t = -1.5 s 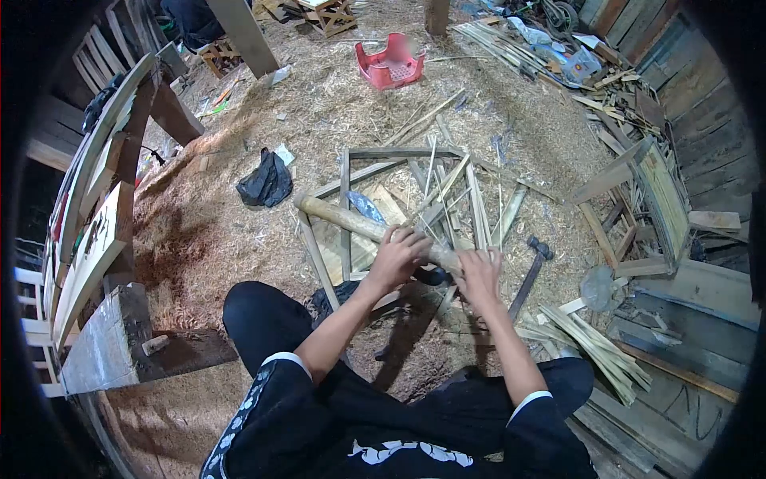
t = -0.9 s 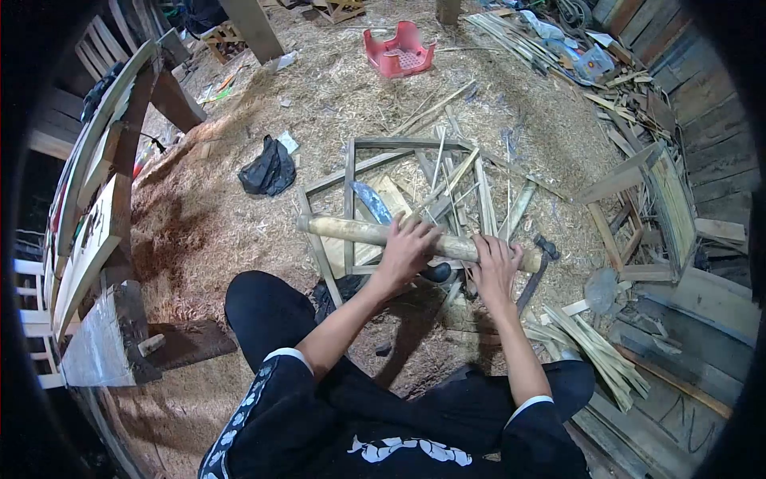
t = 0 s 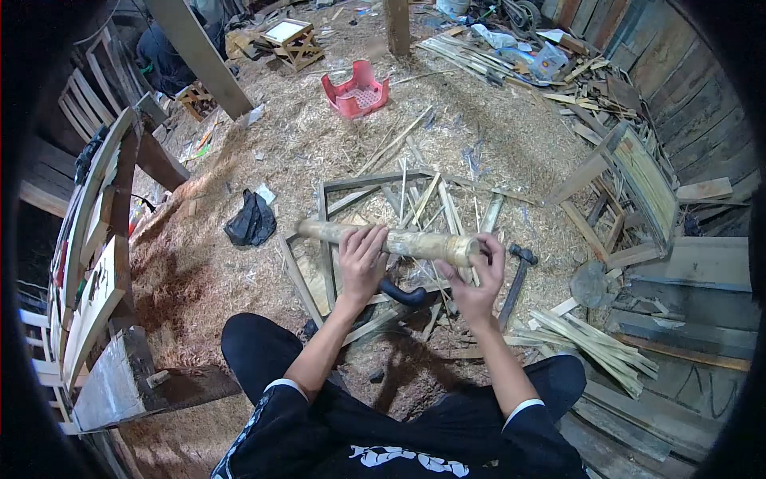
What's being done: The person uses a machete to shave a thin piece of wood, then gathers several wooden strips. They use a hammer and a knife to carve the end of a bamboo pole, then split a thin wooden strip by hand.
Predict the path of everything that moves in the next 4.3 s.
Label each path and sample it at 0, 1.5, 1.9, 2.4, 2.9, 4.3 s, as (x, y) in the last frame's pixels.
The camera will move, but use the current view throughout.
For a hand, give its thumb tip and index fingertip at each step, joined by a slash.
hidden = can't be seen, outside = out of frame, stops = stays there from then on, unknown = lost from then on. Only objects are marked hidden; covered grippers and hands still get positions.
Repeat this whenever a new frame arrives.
bamboo pole: (393, 242) (365, 239) (379, 238) (367, 244) (458, 259) (309, 215)
machete with black handle: (390, 285) (390, 285) (390, 285) (390, 285) (390, 285) (421, 247)
left hand: (383, 253)/(385, 228) (355, 256)/(344, 220) (363, 250)/(357, 215) (378, 263)/(363, 216) (435, 268)/(450, 230) (319, 238)/(291, 200)
right hand: (435, 265)/(456, 253) (370, 264)/(395, 215) (388, 273)/(421, 209) (370, 267)/(386, 205) (452, 289)/(489, 242) (444, 308)/(456, 307)

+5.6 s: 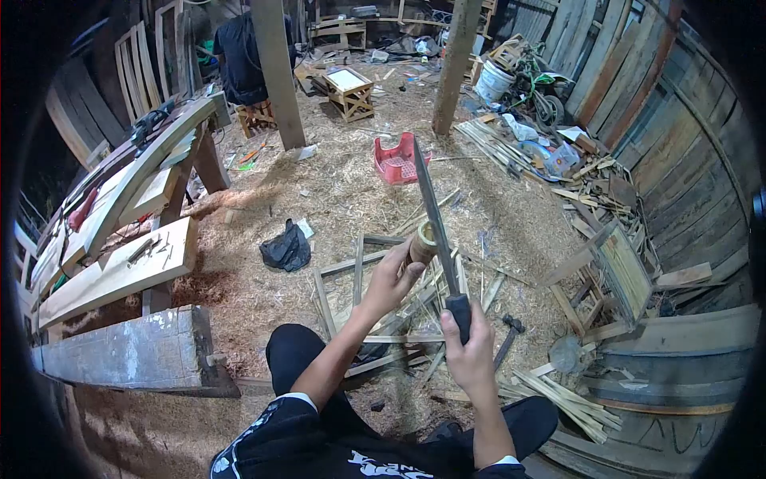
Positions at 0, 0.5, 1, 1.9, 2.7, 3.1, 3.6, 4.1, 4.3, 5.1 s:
bamboo pole: (420, 249) (428, 245) (437, 244) (408, 259) (411, 274) (419, 265) (459, 259) (526, 305) (503, 314) (476, 310)
machete with black handle: (438, 230) (458, 223) (444, 237) (402, 214) (406, 228) (410, 221) (466, 217) (551, 306) (520, 317) (470, 327)
left hand: (424, 266)/(415, 236) (435, 256)/(424, 230) (452, 273)/(431, 246) (410, 277)/(398, 257) (377, 286)/(363, 254) (381, 276)/(383, 248) (458, 271)/(460, 243) (531, 336)/(542, 318) (506, 344)/(514, 329) (463, 347)/(465, 336)
right hand: (443, 312)/(451, 309) (477, 292)/(474, 291) (486, 293)/(481, 270) (405, 241)/(421, 184) (401, 245)/(432, 192) (421, 247)/(460, 199) (506, 297)/(512, 283) (548, 323)/(572, 303) (532, 337)/(548, 330) (479, 352)/(501, 351)

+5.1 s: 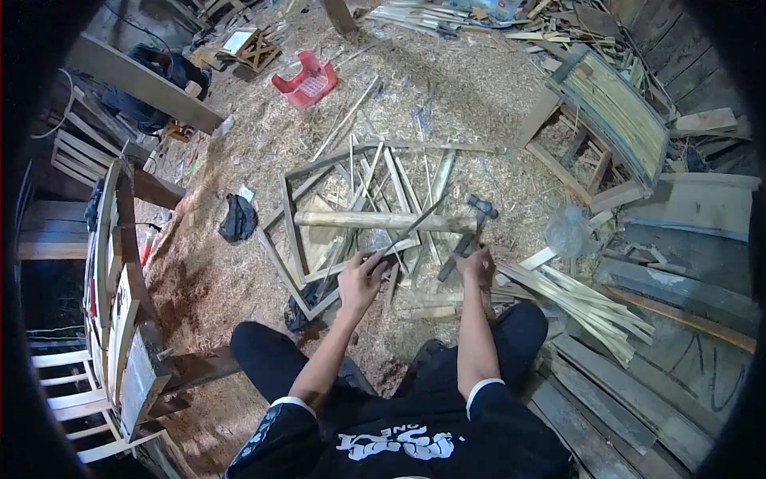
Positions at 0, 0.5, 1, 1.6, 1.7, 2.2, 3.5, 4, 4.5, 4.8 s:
bamboo pole: (385, 222) (385, 222) (370, 212) (198, 244) (181, 261) (176, 257) (194, 244) (156, 273) (145, 277) (143, 279)
machete with black handle: (406, 232) (404, 214) (390, 214) (197, 221) (171, 244) (147, 259) (153, 235) (153, 228) (148, 232) (146, 234)
ball-peen hammer: (466, 239) (488, 230) (462, 203) (108, 235) (97, 257) (113, 254) (133, 244) (111, 266) (39, 318) (56, 301)
left hand: (383, 267)/(381, 253) (379, 250)/(376, 237) (366, 252)/(363, 239) (202, 282)/(189, 268) (179, 293)/(169, 282) (165, 311)/(154, 302) (166, 296)/(150, 276) (166, 295)/(150, 270) (160, 287)/(145, 262) (161, 284)/(142, 258)
right hand: (448, 253)/(480, 243) (477, 227)/(479, 236) (446, 209)/(459, 210) (227, 198)/(252, 168) (194, 217)/(215, 190) (186, 210)/(213, 172) (199, 217)/(230, 176) (226, 198)/(262, 179) (145, 225)/(155, 168) (178, 215)/(189, 165)

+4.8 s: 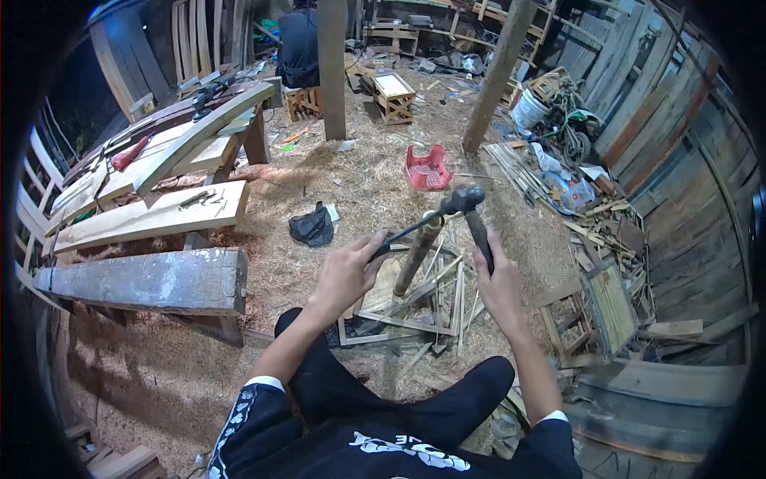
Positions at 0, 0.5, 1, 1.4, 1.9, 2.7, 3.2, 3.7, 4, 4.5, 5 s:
bamboo pole: (415, 254) (413, 253) (404, 244) (409, 241) (410, 246) (415, 243) (423, 245) (422, 245) (421, 245) (422, 246) (427, 242)
machete with black handle: (416, 225) (411, 223) (400, 208) (417, 212) (421, 217) (422, 215) (434, 219) (437, 217) (435, 216) (428, 222) (438, 214)
ball-peen hammer: (479, 234) (474, 226) (456, 260) (536, 184) (533, 180) (496, 215) (493, 209) (499, 216) (470, 229) (479, 233) (502, 204)
left hand: (383, 258)/(385, 230) (379, 259)/(381, 233) (367, 244)/(364, 218) (377, 253)/(378, 225) (385, 256)/(387, 229) (391, 247)/(394, 222) (402, 248)/(407, 224) (404, 245)/(409, 221) (407, 232)/(402, 207) (408, 244)/(403, 226) (409, 240)/(406, 220)
right hand: (477, 250)/(488, 229) (477, 240)/(487, 217) (465, 266)/(468, 243) (528, 205)/(542, 178) (528, 197)/(546, 166) (497, 231)/(504, 204) (492, 224)/(498, 196) (499, 229)/(509, 204) (499, 232)/(512, 204) (481, 264)/(491, 238) (505, 222)/(514, 197)

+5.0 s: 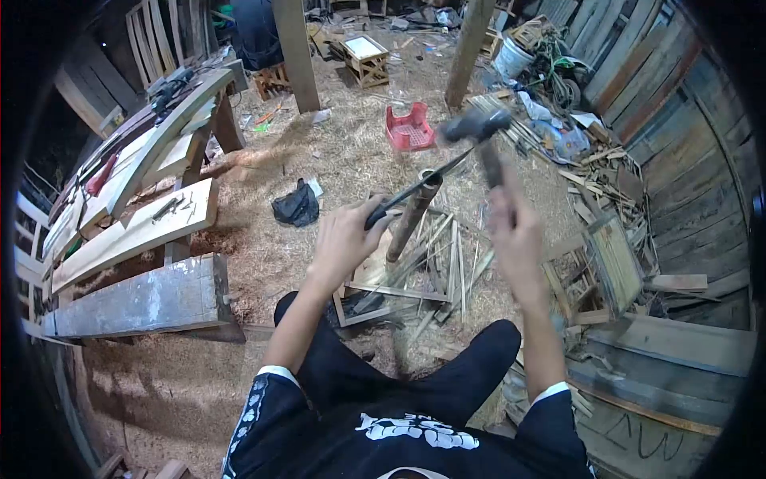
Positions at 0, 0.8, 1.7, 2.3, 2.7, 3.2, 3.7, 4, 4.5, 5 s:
bamboo pole: (410, 218) (411, 219) (404, 218) (410, 221) (395, 213) (400, 218) (399, 214) (408, 219) (419, 216) (418, 211)
machete with black handle: (420, 184) (408, 201) (391, 208) (404, 214) (386, 201) (389, 215) (388, 209) (392, 218) (404, 220) (404, 217)
ball-peen hammer: (493, 170) (470, 183) (470, 198) (496, 198) (441, 249) (441, 216) (503, 190) (462, 187) (491, 201) (487, 198)
left hand: (390, 218)/(384, 195) (397, 219)/(389, 199) (372, 234)/(364, 216) (380, 244)/(376, 224) (363, 223)/(356, 206) (369, 230)/(366, 212) (363, 228)/(356, 210) (369, 233)/(363, 216) (382, 237)/(377, 219) (382, 233)/(377, 217)
right hand: (498, 192)/(507, 159) (474, 198)/(480, 166) (474, 214)/(483, 187) (498, 213)/(508, 191) (451, 252)/(451, 232) (439, 233)/(448, 221) (483, 198)/(497, 186) (457, 204)/(461, 192) (484, 211)/(481, 210) (478, 212)/(482, 200)

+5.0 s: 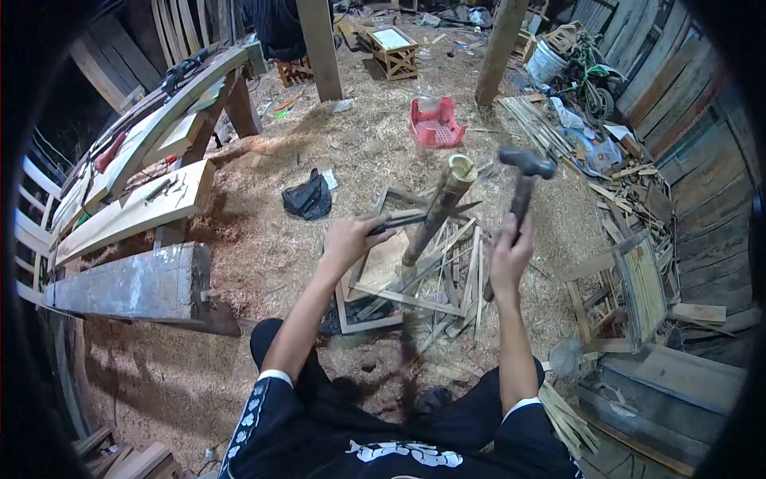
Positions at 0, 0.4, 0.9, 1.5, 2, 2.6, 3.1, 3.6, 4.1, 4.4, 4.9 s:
bamboo pole: (437, 213) (434, 212) (436, 207) (436, 207) (429, 207) (458, 230) (447, 189) (430, 174) (416, 205) (433, 217) (434, 220)
machete with black handle: (420, 218) (417, 221) (414, 225) (411, 230) (401, 238) (413, 249) (418, 231) (401, 226) (381, 247) stops
ball-peen hammer: (519, 204) (509, 210) (508, 211) (476, 228) (451, 249) (464, 250) (467, 244) (457, 236) (434, 259) (433, 262) (487, 279)
left hand: (392, 235)/(389, 216) (391, 236)/(384, 222) (395, 241)/(386, 226) (394, 245)/(386, 230) (386, 250)/(380, 237) (407, 259)/(403, 246) (410, 243)/(401, 232) (389, 237)/(382, 229) (371, 260)/(367, 247) (373, 258)/(372, 250) (371, 268)/(369, 245)
right hand: (508, 219)/(512, 206) (500, 223)/(495, 219) (503, 226)/(499, 221) (470, 243)/(473, 239) (449, 257)/(457, 249) (459, 248)/(464, 243) (464, 249)/(470, 248) (455, 244)/(459, 242) (433, 265)/(436, 260) (430, 264)/(434, 260) (478, 290)/(473, 285)

